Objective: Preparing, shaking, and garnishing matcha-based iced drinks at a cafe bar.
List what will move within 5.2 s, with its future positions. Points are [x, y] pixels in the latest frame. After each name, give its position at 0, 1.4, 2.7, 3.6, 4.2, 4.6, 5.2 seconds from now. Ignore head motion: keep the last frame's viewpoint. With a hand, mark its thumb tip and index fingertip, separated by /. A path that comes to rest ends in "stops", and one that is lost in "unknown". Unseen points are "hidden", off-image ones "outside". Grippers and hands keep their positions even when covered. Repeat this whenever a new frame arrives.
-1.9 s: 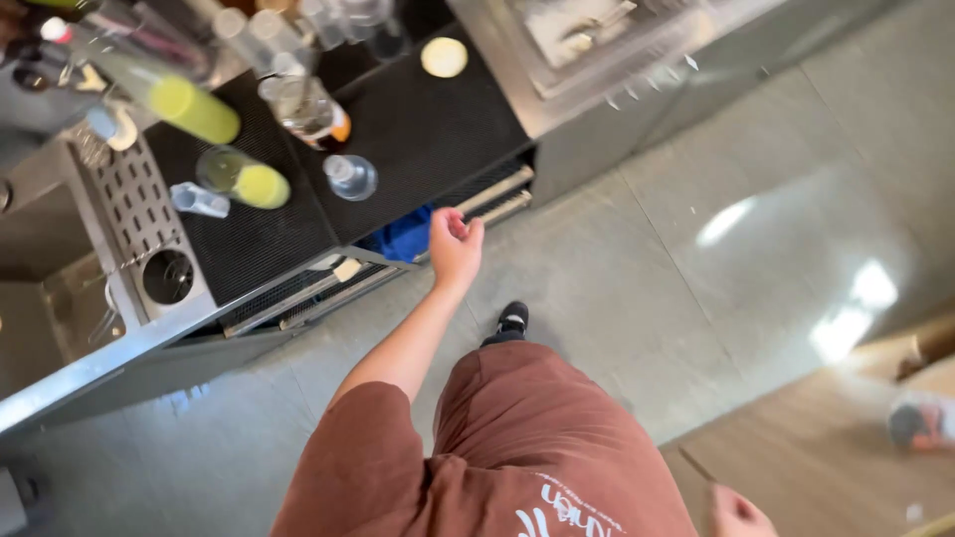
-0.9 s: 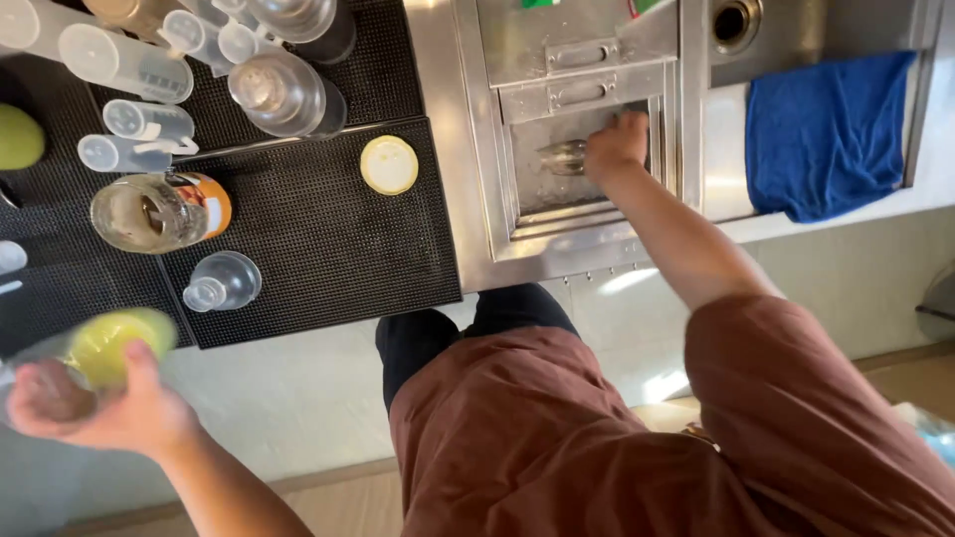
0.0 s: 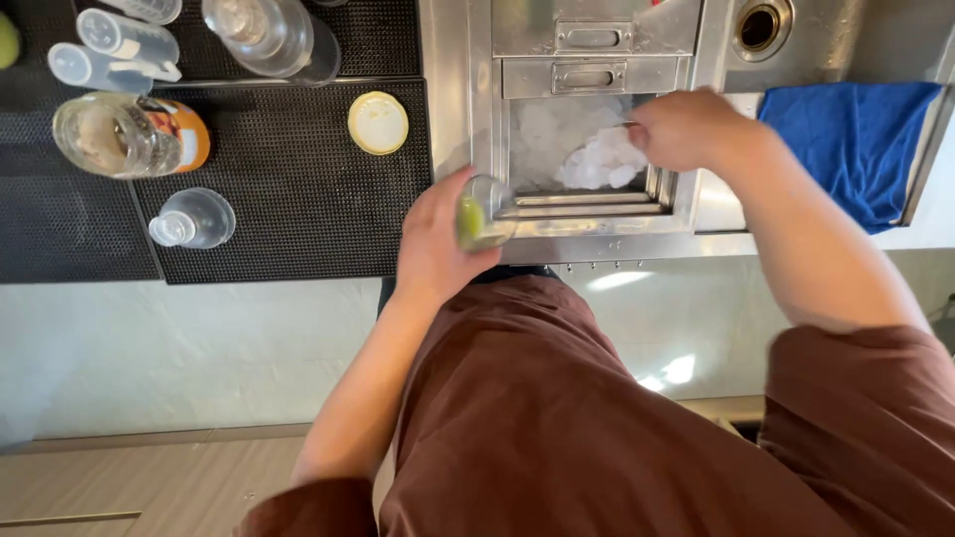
clear plastic shaker cup: [483, 212] [486, 218] [62, 344] [16, 289] outside outside outside
clear domed shaker strainer lid: [195, 219] [195, 219] [195, 219] outside [4, 301] [35, 286] [31, 286]
small clear shaker cap: [172, 228] [172, 228] [172, 228] outside outside outside outside
metal ice scoop: [604, 157] [592, 153] [557, 177] stops
left hand: [497, 250]/[471, 167] [499, 251]/[473, 169] [128, 342]/[18, 317] [92, 302]/outside [40, 317]/outside [39, 325]/outside [78, 316]/[13, 269]
right hand: [636, 133]/[653, 141] [628, 131]/[640, 138] [319, 223]/[322, 205] outside outside outside outside

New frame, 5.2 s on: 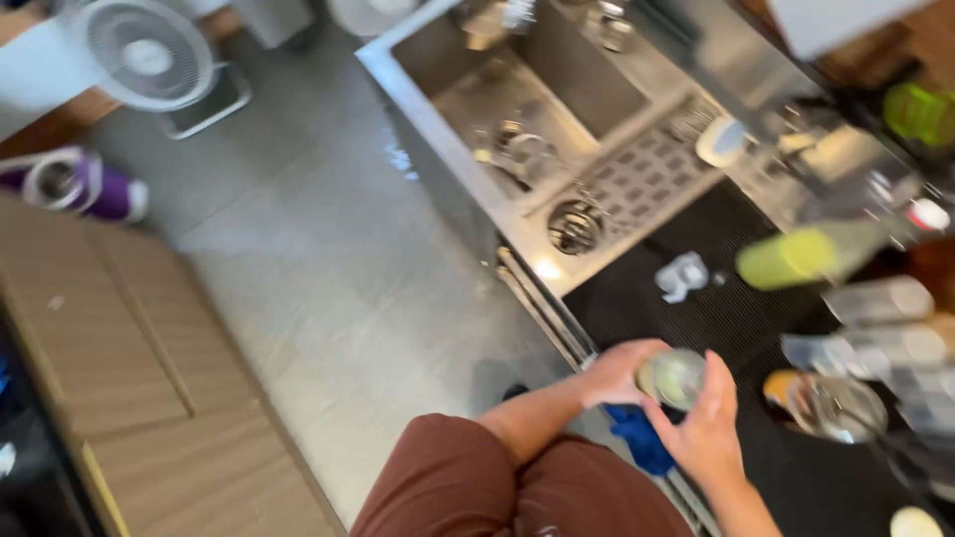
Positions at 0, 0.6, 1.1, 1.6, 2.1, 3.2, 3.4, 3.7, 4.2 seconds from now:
clear plastic shaker cup: [666, 377] [692, 397] outside [910, 439] [724, 280] [632, 105] [633, 100] [582, 79] [598, 89]
clear domed shaker strainer lid: [676, 377] [703, 395] outside outside [824, 296] [723, 94] [719, 81] [643, 50] [662, 51]
small clear shaker cap: [683, 377] [711, 396] outside outside [878, 266] [760, 56] [746, 45] [667, 12] [681, 18]
left hand: [648, 405]/[667, 354] [678, 434]/[699, 376] outside [662, 260]/[651, 272] [581, 161]/[594, 157] [542, 100]/[550, 103] [536, 96]/[546, 100] [567, 111]/[580, 69] [573, 65]/[608, 119]
right hand: [647, 400]/[712, 356] [665, 409]/[719, 387] outside outside [843, 291]/[817, 253] [688, 86]/[694, 85] [650, 86]/[736, 73] [603, 26]/[680, 10] [635, 55]/[702, 41]

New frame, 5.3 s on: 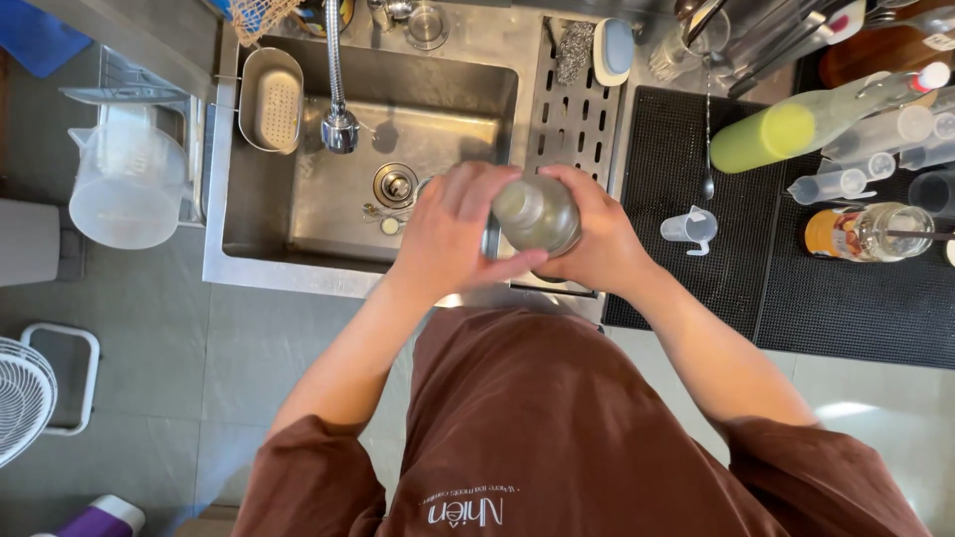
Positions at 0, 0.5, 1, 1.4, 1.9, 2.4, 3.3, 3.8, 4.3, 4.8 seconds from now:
clear plastic shaker cup: [546, 224] [520, 225] [616, 194] [625, 202] [623, 261] [638, 269] [643, 288] [665, 312] stops
clear domed shaker strainer lid: [534, 210] [508, 214] [556, 214] [563, 223] [624, 250] [638, 257] [642, 280] [663, 301] stops
small clear shaker cap: [518, 203] [481, 208] [490, 234] [502, 237] [598, 476] hidden hidden hidden [443, 248] [435, 252]
left hand: [550, 261]/[517, 170] [514, 226]/[487, 191] [507, 264]/[484, 210] [511, 272]/[493, 218] [528, 509]/[525, 487] unknown
right hand: [516, 256]/[541, 168] [498, 249]/[515, 171] [562, 229]/[552, 165] [590, 244]/[564, 173] [598, 304]/[632, 204] [613, 310]/[650, 221] [612, 324]/[654, 243] [634, 344]/[678, 271] stops

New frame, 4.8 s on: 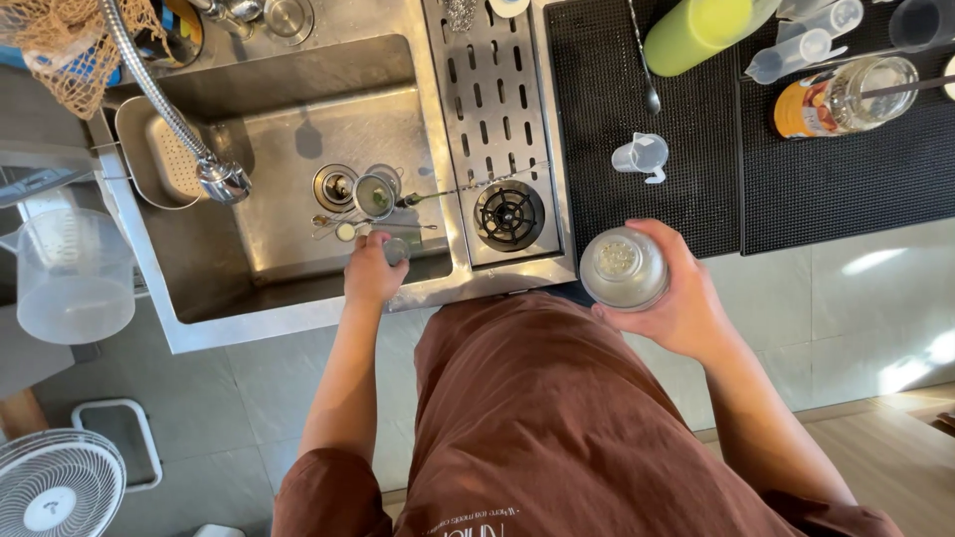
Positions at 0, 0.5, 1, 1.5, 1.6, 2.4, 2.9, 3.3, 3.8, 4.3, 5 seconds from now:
clear plastic shaker cup: [624, 273] [634, 286] [659, 311] [448, 273] [411, 269] [374, 211] [454, 210] [520, 251] [604, 236] [646, 231] [507, 268]
clear domed shaker strainer lid: [621, 264] [632, 278] [663, 304] [469, 233] [416, 217] [370, 103] [508, 130] [584, 226] [716, 198] [773, 199] [498, 254]
small clear shaker cap: [394, 251] hidden hidden hidden hidden hidden hidden hidden hidden hidden [460, 241]
left hand: [404, 263]/[386, 241] [431, 249]/[419, 228] [441, 236]/[435, 236] [498, 318]/[422, 231] [457, 301]/[388, 233] [334, 269]/[432, 196] [394, 235]/[401, 231] [434, 238]/[439, 227] [439, 234]/[437, 233] [432, 235]/[428, 241] [463, 266]/[445, 230]
right hand: [600, 315]/[632, 226] [605, 329]/[645, 238] [615, 340]/[684, 263] [443, 328]/[457, 195] [416, 307]/[389, 181] [375, 177]/[349, 78] [484, 211]/[498, 65] [549, 293]/[591, 171] [650, 283]/[725, 146] [686, 279]/[783, 147] [487, 309]/[494, 211]

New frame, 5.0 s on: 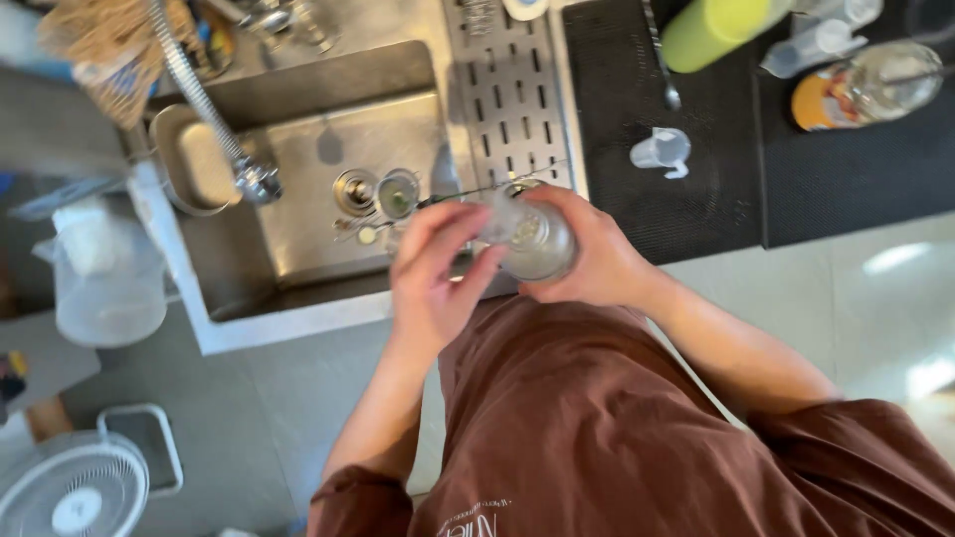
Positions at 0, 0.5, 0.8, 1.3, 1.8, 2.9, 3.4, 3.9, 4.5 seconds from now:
clear plastic shaker cup: [540, 249] [518, 252] [527, 275] [535, 179] [544, 137] [609, 139] [636, 136] [618, 190] [576, 212]
clear domed shaker strainer lid: [531, 236] [510, 239] [552, 218] [626, 90] [614, 21] [646, 42] [640, 30] [643, 63] [587, 99]
small clear shaker cap: [498, 218] [489, 240] [570, 174] [686, 29] outside [668, 0] outside outside [590, 54]
left hand: [501, 243]/[485, 208] [512, 282]/[491, 241] [525, 331]/[479, 198] [544, 240]/[468, 163] [547, 254]/[466, 155] [431, 261]/[428, 239] [433, 255]/[432, 242] [434, 258]/[431, 248] [464, 259]/[468, 238]
right hand: [521, 290]/[526, 193] [509, 296]/[499, 195] [531, 294]/[555, 136] [565, 156]/outside [592, 102]/outside [676, 73]/[602, 40] [702, 50]/[594, 29] [667, 121]/[575, 73] [614, 139]/[559, 64]

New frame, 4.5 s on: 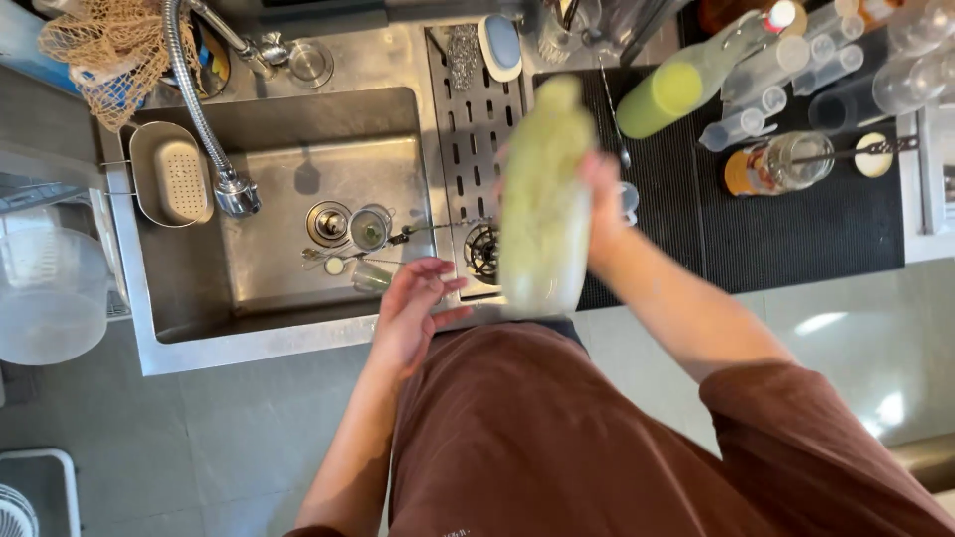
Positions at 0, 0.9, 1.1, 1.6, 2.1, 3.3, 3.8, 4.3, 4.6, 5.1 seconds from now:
clear plastic shaker cup: [543, 231] [441, 247] [487, 208] [463, 235] [541, 209] [580, 252] [596, 263] [613, 313] [583, 289] [510, 295]
clear domed shaker strainer lid: [555, 131] [429, 134] [479, 115] [448, 223] [498, 226] [574, 239] [592, 253] [615, 310] [620, 292] [511, 291]
small clear shaker cap: [558, 94] [422, 98] [474, 90] [404, 229] [417, 272] hidden [531, 379] [472, 154] [495, 159] [495, 159]
left hand: [436, 274]/[441, 257] [443, 268]/[465, 235] [431, 229]/[442, 213] [428, 207]/[394, 198] [450, 289]/[416, 239] outside/[527, 520] [560, 363]/[552, 312] [484, 189]/[479, 162] [536, 286]/[537, 206] [530, 346]/[512, 242]
right hand: [577, 165]/[531, 102] [470, 261]/[423, 188] [488, 221]/[472, 105] [454, 274]/[455, 184] [510, 241]/[498, 186] [563, 296]/[591, 197] [577, 307]/[612, 221] [580, 351]/[633, 272] [563, 335]/[631, 247] [516, 346]/[502, 228]

